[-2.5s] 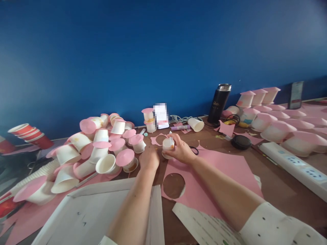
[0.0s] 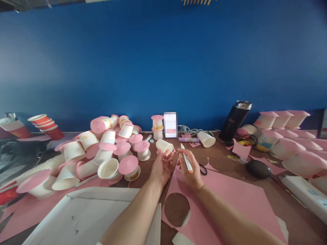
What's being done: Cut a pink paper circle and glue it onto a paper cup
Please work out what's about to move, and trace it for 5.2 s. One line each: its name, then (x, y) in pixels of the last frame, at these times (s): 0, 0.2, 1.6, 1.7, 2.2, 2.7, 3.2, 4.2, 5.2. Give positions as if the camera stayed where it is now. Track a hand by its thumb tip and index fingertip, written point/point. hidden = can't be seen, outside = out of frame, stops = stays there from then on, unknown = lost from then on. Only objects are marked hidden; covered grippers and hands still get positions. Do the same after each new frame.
white paper cup: (165, 147) (165, 147) (165, 146) (165, 146) (165, 146) (161, 147) (163, 148) (162, 145) (176, 148)
white marker with orange end: hidden hidden (185, 155) (184, 150) (177, 150) (173, 155) (176, 153) (181, 153) (190, 148)
left hand: (162, 150)/(169, 150) (160, 151)/(167, 151) (162, 150)/(166, 151) (162, 151)/(167, 151) (163, 150)/(167, 152) (162, 151)/(167, 150) (165, 149)/(170, 152) (164, 150)/(164, 153) (174, 154)/(174, 154)

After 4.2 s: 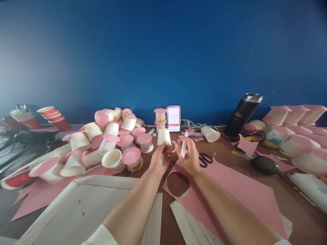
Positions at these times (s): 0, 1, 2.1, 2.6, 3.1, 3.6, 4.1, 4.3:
white paper cup: (164, 137) (179, 142) (170, 140) stops
white marker with orange end: (184, 146) (193, 141) (191, 145) (187, 152) stops
left hand: (167, 142)/(166, 146) (176, 146)/(176, 146) (169, 145)/(168, 144) (169, 146)/(169, 145) (171, 146)/(170, 146) stops
right hand: (177, 146)/(179, 138) (189, 139)/(189, 134) (187, 142)/(186, 134) (179, 148)/(177, 144) stops

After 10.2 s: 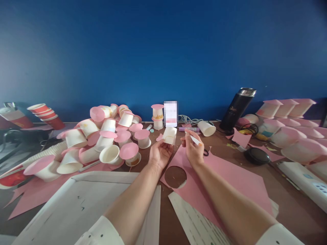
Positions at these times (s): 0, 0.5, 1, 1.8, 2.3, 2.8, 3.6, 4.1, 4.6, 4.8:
white paper cup: (170, 135) (176, 137) (169, 135) stops
white marker with orange end: (194, 139) (192, 138) (190, 140) (186, 144) (186, 144) (186, 145) (185, 145) (185, 145) (186, 145) (189, 143)

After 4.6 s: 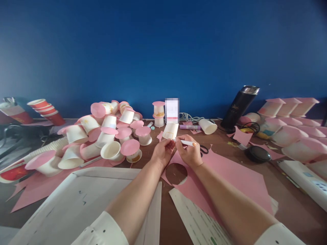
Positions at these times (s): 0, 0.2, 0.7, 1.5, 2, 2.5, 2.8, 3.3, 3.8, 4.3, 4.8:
white paper cup: (170, 131) (170, 130) (180, 135) (176, 132) stops
white marker with orange end: (187, 142) (190, 140) (192, 135) (198, 135) (192, 139) stops
right hand: (177, 139)/(176, 140) (183, 135)/(181, 131) (186, 131)/(187, 129) (193, 130)/(193, 124) (183, 136)/(179, 133) (184, 135)/(180, 134) stops

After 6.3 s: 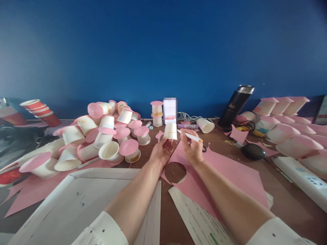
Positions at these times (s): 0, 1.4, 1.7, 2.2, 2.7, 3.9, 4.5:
right hand: (183, 134)/(181, 131) (178, 137)/(176, 136) stops

